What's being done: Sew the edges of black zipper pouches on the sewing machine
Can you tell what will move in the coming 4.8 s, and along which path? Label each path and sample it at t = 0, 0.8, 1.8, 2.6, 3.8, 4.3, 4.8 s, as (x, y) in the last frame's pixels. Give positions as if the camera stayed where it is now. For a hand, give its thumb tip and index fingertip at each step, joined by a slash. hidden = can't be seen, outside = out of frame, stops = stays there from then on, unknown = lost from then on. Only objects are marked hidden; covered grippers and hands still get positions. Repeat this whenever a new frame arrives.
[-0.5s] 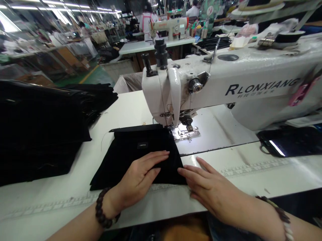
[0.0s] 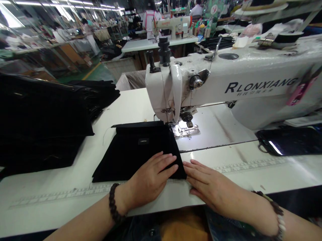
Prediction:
black zipper pouch: (138, 152) (139, 151) (139, 151) (138, 139) (135, 120) (133, 120) (128, 162)
left hand: (164, 173)/(178, 168) (168, 176)/(179, 171) (170, 177)/(177, 173) (165, 163)/(173, 160) (162, 132)/(167, 134) (163, 129)/(167, 132) (158, 144)/(163, 133)
right hand: (190, 189)/(182, 181) (195, 181)/(183, 175) (195, 188)/(180, 180) (184, 175)/(177, 166) (176, 146)/(174, 141) stops

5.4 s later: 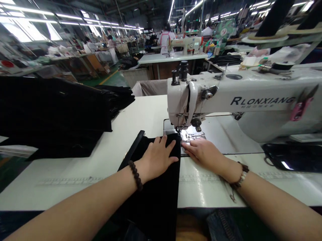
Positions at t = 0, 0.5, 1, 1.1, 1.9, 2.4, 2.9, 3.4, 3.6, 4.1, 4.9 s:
black zipper pouch: (151, 184) (156, 184) (158, 190) (158, 189) (157, 189) (156, 194) (158, 175) (158, 149) (159, 141) (159, 127) (157, 116)
left hand: (176, 160)/(175, 142) (147, 222)/(169, 212) outside/(193, 237) outside/(190, 238) outside outside (182, 231)/(188, 226) (177, 183)/(180, 186) (177, 166)/(178, 172) (174, 148)/(177, 151) (173, 130)/(176, 134)
right hand: (187, 151)/(185, 149) (191, 236)/(183, 236) outside outside outside outside unknown

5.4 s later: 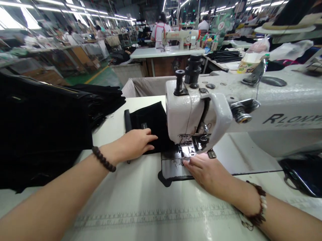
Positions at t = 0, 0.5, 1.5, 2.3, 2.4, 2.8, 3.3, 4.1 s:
black zipper pouch: (149, 127) (139, 189) (143, 216) (144, 179) (144, 176) (145, 154) (144, 149) (143, 139)
metal swing-away seam guide: (191, 155) (191, 155) (191, 155) (191, 155) (191, 155) (191, 155) (200, 166) hidden
left hand: (153, 147)/(158, 141) (177, 220)/(184, 212) outside/(194, 238) (176, 208)/(187, 197) (175, 201)/(186, 191) (173, 174)/(181, 166) (172, 168)/(180, 161) (169, 158)/(178, 152)
right hand: (187, 168)/(185, 167) (187, 167)/(186, 168) outside (202, 211)/(196, 208) (200, 204)/(195, 203) (191, 172)/(190, 175) (197, 172)/(206, 178) (186, 163)/(183, 154)

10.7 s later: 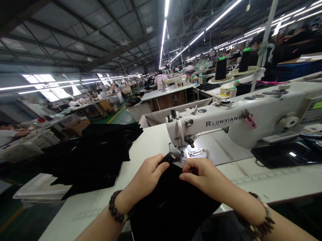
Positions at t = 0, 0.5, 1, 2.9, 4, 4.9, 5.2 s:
black zipper pouch: (171, 204) (159, 201) (156, 199) (169, 173) (166, 173) stops
left hand: (168, 161)/(167, 170) (159, 158)/(157, 167) (167, 162)/(166, 166) unknown
right hand: (182, 176)/(185, 178) (182, 181)/(172, 185) (178, 188)/(177, 189) (187, 166)/(188, 170) (187, 166)/(184, 169) (187, 165)/(184, 166) (187, 164)/(184, 165)

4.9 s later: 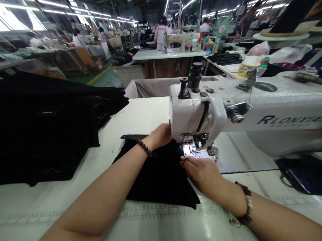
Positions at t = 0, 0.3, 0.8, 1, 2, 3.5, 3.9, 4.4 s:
black zipper pouch: (155, 171) (155, 169) (148, 167) (147, 168) (147, 171) (151, 169) stops
metal swing-away seam guide: (216, 155) (216, 155) (214, 168) (202, 166) (199, 152) stops
left hand: (173, 134)/(176, 138) (172, 134)/(175, 136) (173, 180)/(177, 159) (185, 224)/(184, 174) (175, 176)/(183, 172) (171, 195)/(178, 192) (170, 193)/(178, 189) (170, 192)/(176, 190)
right hand: (185, 166)/(181, 166) (185, 165)/(180, 165) (217, 174)/(211, 170) (203, 167)/(207, 165) (195, 201)/(195, 200) (200, 205)/(189, 204) (190, 185)/(185, 183) (191, 189)/(183, 175)

